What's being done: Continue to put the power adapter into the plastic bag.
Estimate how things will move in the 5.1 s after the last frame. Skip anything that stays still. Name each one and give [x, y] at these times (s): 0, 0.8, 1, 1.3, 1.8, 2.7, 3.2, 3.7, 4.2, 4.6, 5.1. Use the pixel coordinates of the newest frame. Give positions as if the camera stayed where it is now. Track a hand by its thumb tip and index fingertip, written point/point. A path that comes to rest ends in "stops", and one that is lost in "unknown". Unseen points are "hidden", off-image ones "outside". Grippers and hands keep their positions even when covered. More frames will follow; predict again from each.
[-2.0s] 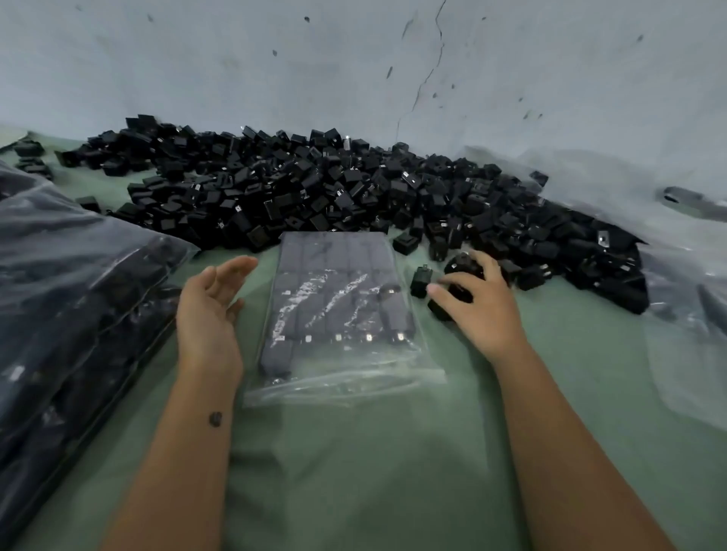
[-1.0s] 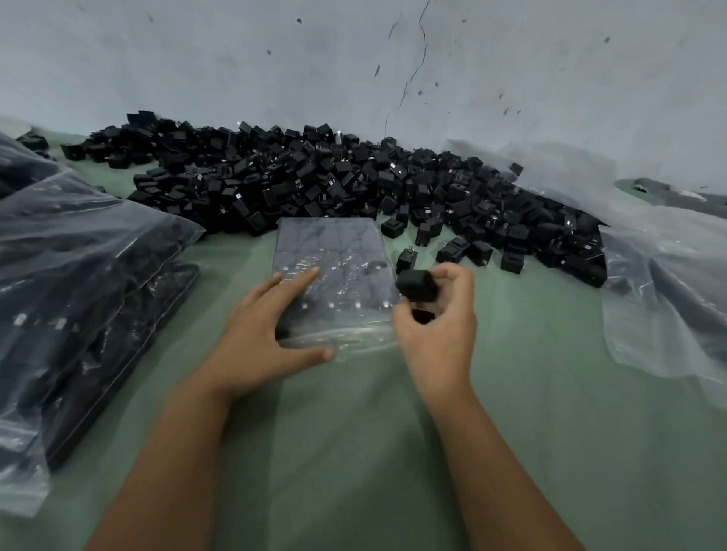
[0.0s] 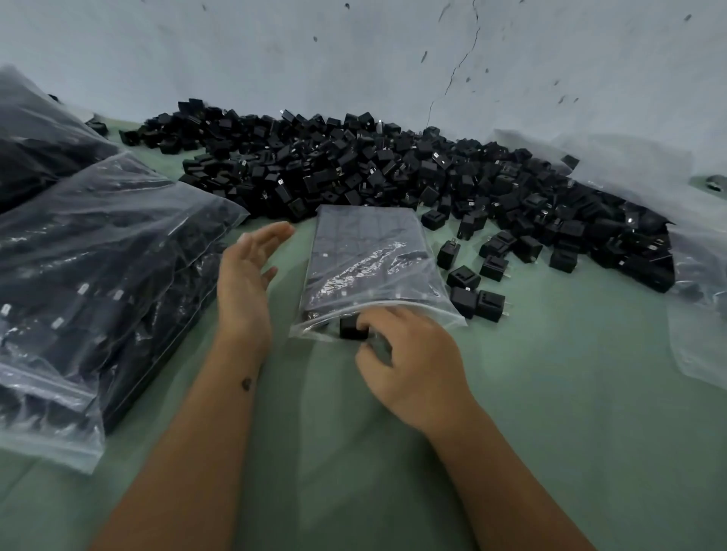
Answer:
black power adapter: [462, 301] [462, 301] [462, 301] [462, 301] [466, 300] [376, 321] [371, 310] stops
black power adapter: [490, 304] [490, 304] [490, 304] [490, 304] [490, 304] [490, 304] [490, 304] [503, 306] [470, 277] [392, 323] [399, 320]
left hand: [249, 237]/[292, 227] [334, 277]/[341, 258] [342, 299]/[355, 274] [345, 298]/[356, 278] [371, 332]/[376, 284] [352, 280]/[352, 293] [359, 289]/[360, 293] [364, 299]/[370, 297] [379, 309]/[381, 298] [374, 286]/[378, 289] [370, 284]/[372, 289]
right hand: [365, 344]/[359, 333] [345, 355]/[334, 316] [358, 335]/[353, 325] [487, 293]/[473, 272] [457, 303]/[472, 279] [379, 339]/[384, 320] [382, 319]/[375, 306] [496, 286]/[498, 262] [454, 285]/[473, 247] [384, 332]/[394, 316] [400, 329]/[414, 326]

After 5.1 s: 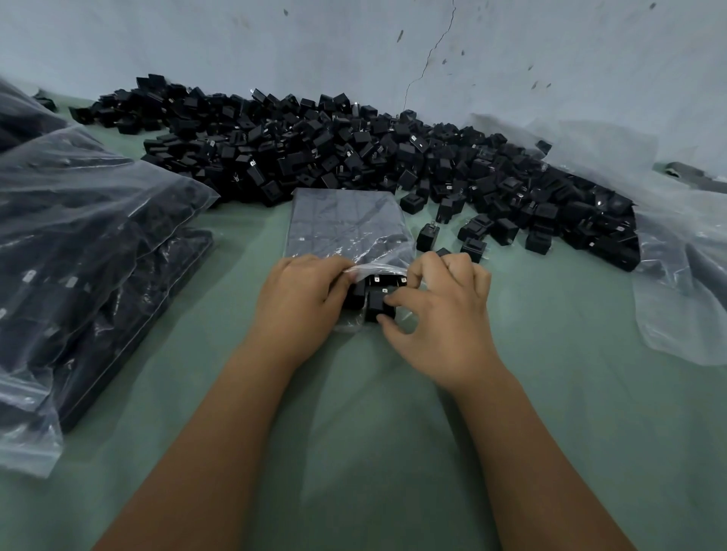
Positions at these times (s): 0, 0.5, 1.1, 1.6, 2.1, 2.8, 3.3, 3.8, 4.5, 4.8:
black power adapter: [443, 253] [443, 256] [442, 259] [475, 267] [400, 310] [407, 310] [399, 300] hidden hidden hidden
left hand: [350, 266]/[353, 272] [353, 270]/[355, 274] [369, 284]/[370, 286] [386, 299]/[386, 292] [379, 280]/[387, 281] [378, 309]/[396, 278] [381, 311]/[391, 279] [381, 311]/[392, 287] [378, 304]/[388, 295] [374, 306]/[388, 294]
right hand: [382, 312]/[395, 309] [383, 298]/[394, 293] [440, 260]/[438, 229] [457, 273]/[476, 245] [390, 329]/[395, 288] [414, 318]/[422, 306] [410, 304]/[425, 291] [411, 300]/[417, 286] [467, 261]/[478, 234] [464, 255]/[479, 249]

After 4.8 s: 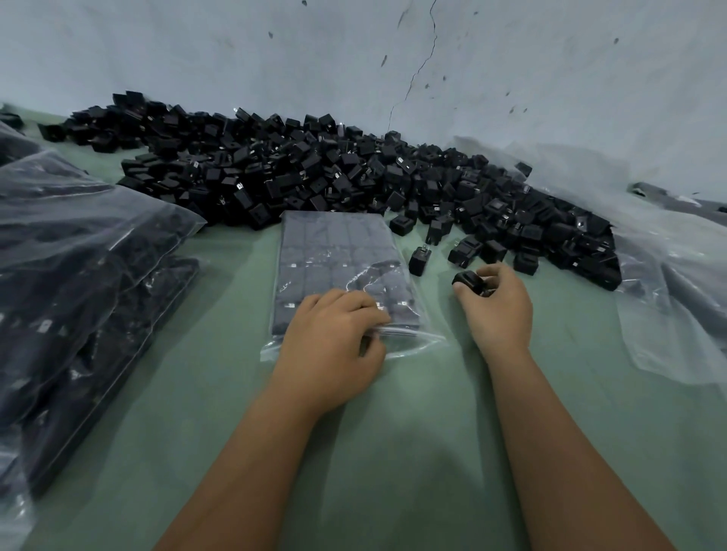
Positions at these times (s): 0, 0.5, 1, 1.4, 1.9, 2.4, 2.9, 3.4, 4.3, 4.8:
clear zip bag of adapters: [341, 278] [346, 274] [344, 270] [344, 274] [340, 270] [337, 263] [334, 258] [335, 259] [340, 272] [342, 271]
black power adapter: [469, 283] [367, 350] [342, 326] [336, 332] hidden hidden hidden hidden hidden hidden
black power adapter: [419, 260] [419, 260] [419, 260] [419, 260] [419, 260] [419, 260] [419, 260] [419, 260] [419, 260] [437, 276]
left hand: [373, 337]/[385, 322] [333, 319]/[333, 309] [327, 306]/[330, 292] [314, 322]/[317, 290] [321, 305]/[321, 296] [330, 295]/[331, 295] [331, 295]/[330, 299] [336, 293]/[333, 303] [334, 328]/[331, 321] [329, 327]/[327, 324]
right hand: [457, 279]/[473, 273] [365, 370]/[378, 352] [335, 341]/[333, 307] [341, 348]/[337, 320] [333, 322]/[324, 313] [312, 252]/[330, 240] [294, 239]/[309, 231] [298, 248]/[302, 228] [424, 249]/[414, 236] [444, 266]/[440, 257]

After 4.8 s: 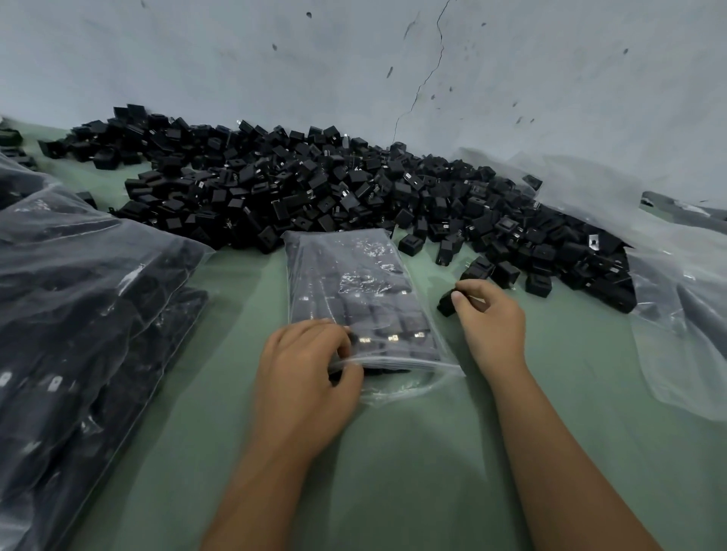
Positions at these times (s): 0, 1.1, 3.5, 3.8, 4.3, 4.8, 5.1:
black power adapter: [450, 302] [453, 336] hidden hidden hidden hidden hidden
left hand: [345, 367]/[343, 366] [346, 364]/[353, 355] [353, 340]/[362, 316] [356, 360]/[363, 332] [344, 372]/[347, 316] [333, 372]/[346, 326] [347, 371]/[346, 330]
right hand: [457, 293]/[453, 283] [484, 341]/[475, 350] [349, 328]/[343, 310] [395, 384]/[390, 390] [410, 371]/[416, 342] stops

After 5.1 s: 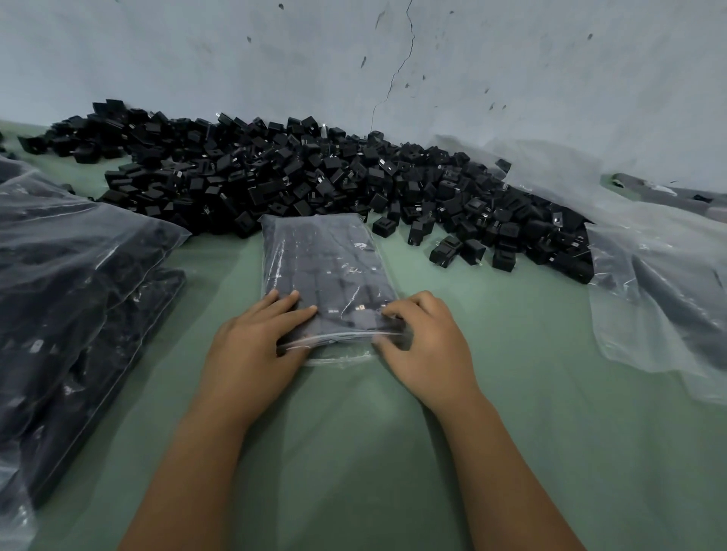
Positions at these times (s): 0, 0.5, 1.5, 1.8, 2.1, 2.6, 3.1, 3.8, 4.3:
clear zip bag of adapters: [329, 286] [331, 291] [330, 313] [330, 313] [330, 313] [338, 307] [339, 308] [330, 297] [330, 296]
black power adapter: hidden hidden hidden hidden [453, 302] [447, 308] [462, 310] [359, 354] [353, 352]
handful of black power adapters: [457, 251] [457, 251] [433, 237] [456, 267] [455, 277] stops
left hand: [315, 338]/[314, 301] [393, 287]/[393, 239] [408, 330]/[408, 269] [417, 342]/[415, 278] [436, 351]/[422, 285] [374, 369]/[372, 320] [367, 389]/[373, 329] [338, 334]/[341, 329] [341, 328]/[341, 328]
right hand: [377, 335]/[382, 314] [414, 241]/[412, 229] [399, 236]/[399, 215] [416, 274]/[413, 247] [470, 276]/[471, 253] [438, 308]/[453, 277] [447, 318]/[462, 285] [369, 375]/[339, 354] [363, 360]/[360, 357]

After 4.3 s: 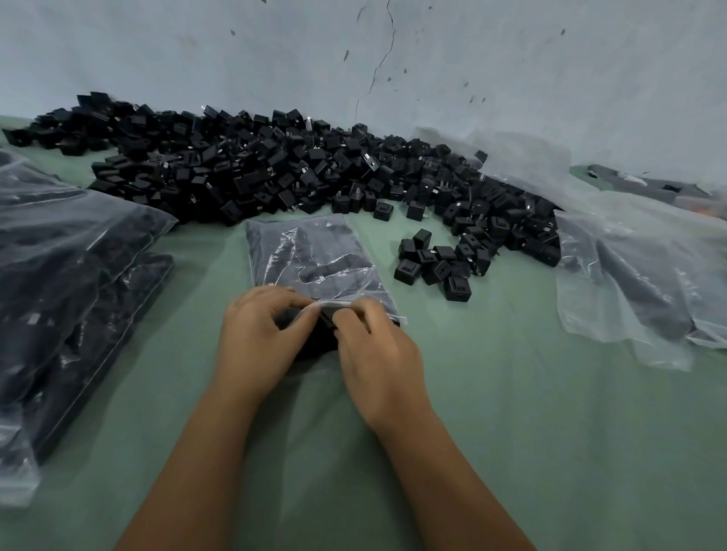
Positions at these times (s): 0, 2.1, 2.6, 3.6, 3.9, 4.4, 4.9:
black power adapter: [457, 289] [457, 289] [457, 289] [427, 292] [419, 293] [400, 296] [396, 298]
left hand: [319, 303]/[319, 304] [330, 297]/[332, 294] [324, 305]/[327, 284] [310, 322]/[320, 294] [314, 318]/[318, 293] [304, 302]/[311, 287] [310, 309]/[313, 292]
right hand: [339, 331]/[336, 329] [300, 254]/[306, 234] [300, 352]/[299, 332] [428, 274]/[425, 254] [437, 288]/[444, 266] [428, 307]/[413, 293] [421, 299]/[401, 296]

